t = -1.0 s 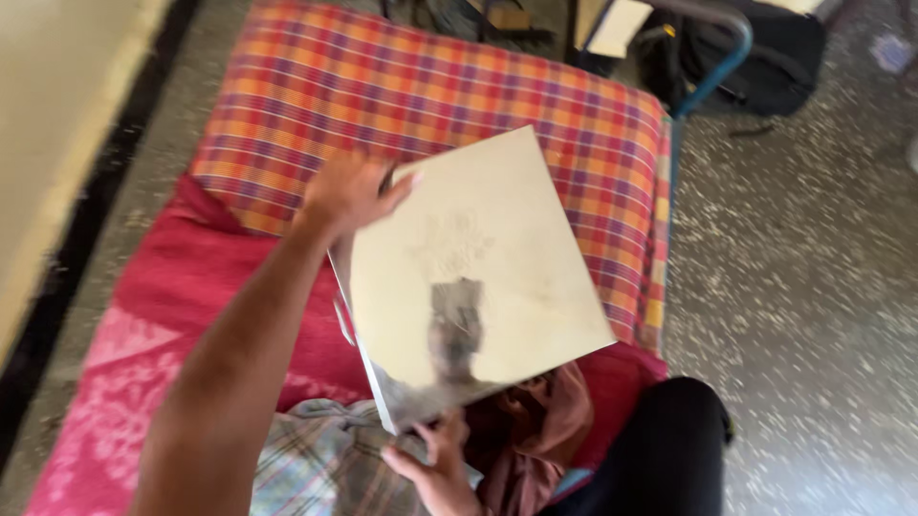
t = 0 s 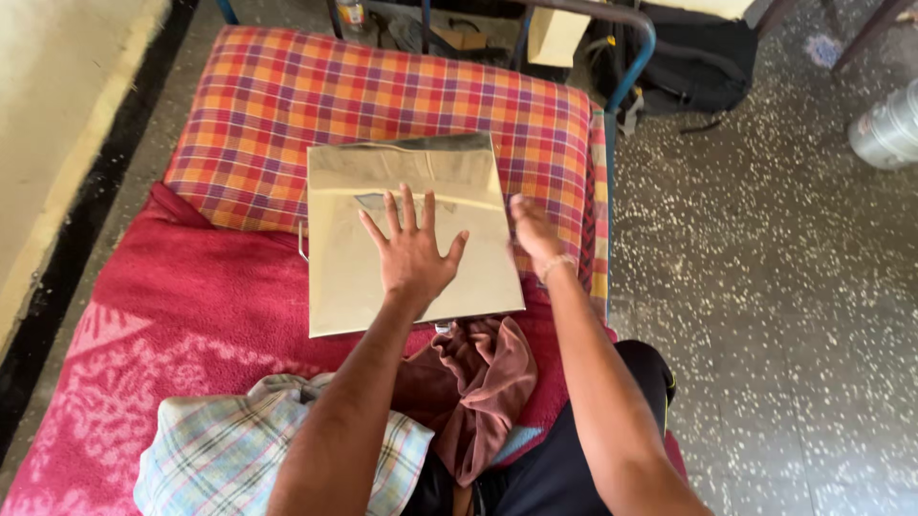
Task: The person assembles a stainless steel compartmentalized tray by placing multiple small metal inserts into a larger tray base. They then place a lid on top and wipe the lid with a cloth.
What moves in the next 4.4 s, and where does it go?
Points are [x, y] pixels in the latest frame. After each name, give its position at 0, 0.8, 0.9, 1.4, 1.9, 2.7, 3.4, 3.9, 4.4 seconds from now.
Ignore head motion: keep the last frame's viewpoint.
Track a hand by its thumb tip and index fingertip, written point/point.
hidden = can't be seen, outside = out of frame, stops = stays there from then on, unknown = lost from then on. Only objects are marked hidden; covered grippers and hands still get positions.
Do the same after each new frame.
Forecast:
reddish-brown cloth: [473, 390] [473, 390] [473, 390] [473, 390] [473, 390] [519, 395] [575, 487] [691, 446] [601, 456]
left hand: [466, 234]/[427, 189] [465, 233]/[426, 190] [464, 233]/[425, 190] [466, 233]/[427, 190] [465, 232]/[426, 190] [522, 442]/[526, 374] outside [429, 323]/[427, 323] [327, 275]/[291, 267]
right hand: [513, 196]/[503, 201] [496, 191]/[487, 210] [496, 191]/[488, 211] [494, 196]/[521, 217] [509, 193]/[506, 206] [569, 389]/[567, 388] outside/[597, 480] [592, 496]/[588, 465] [503, 439]/[478, 413]

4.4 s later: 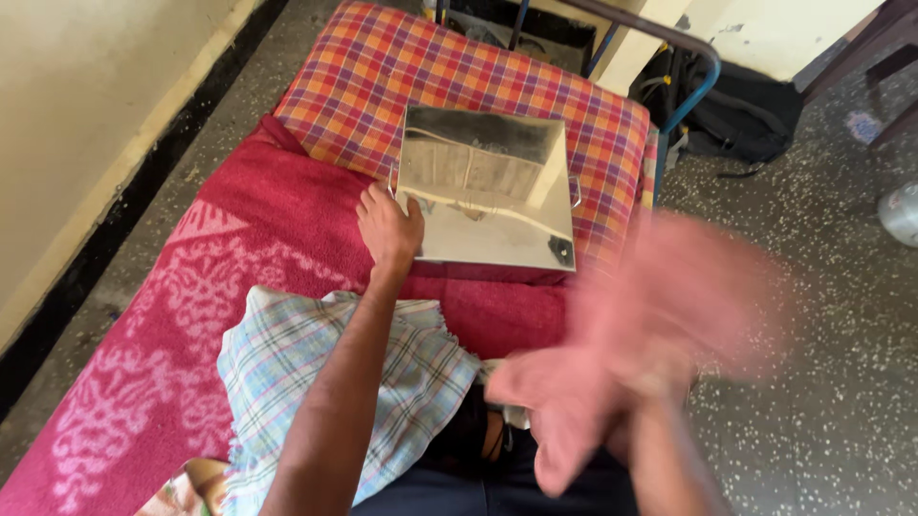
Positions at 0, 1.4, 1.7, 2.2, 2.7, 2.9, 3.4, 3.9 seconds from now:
reddish-brown cloth: [645, 337] [444, 203] [450, 256] [507, 239] [510, 208] [501, 225] [510, 239] [462, 187]
left hand: [411, 199]/[384, 186] [408, 196]/[390, 192] [407, 204]/[388, 200] [457, 180]/[445, 147] [462, 170]/[443, 140] [454, 172]/[443, 142] [455, 178]/[444, 145] [429, 146]/[404, 125]
right hand: [591, 275]/[574, 258] [436, 137]/[440, 149] [445, 234]/[448, 239] [518, 189]/[529, 202] [517, 119]/[525, 145] [510, 170]/[522, 190] [534, 190]/[541, 196] [435, 125]/[439, 118]

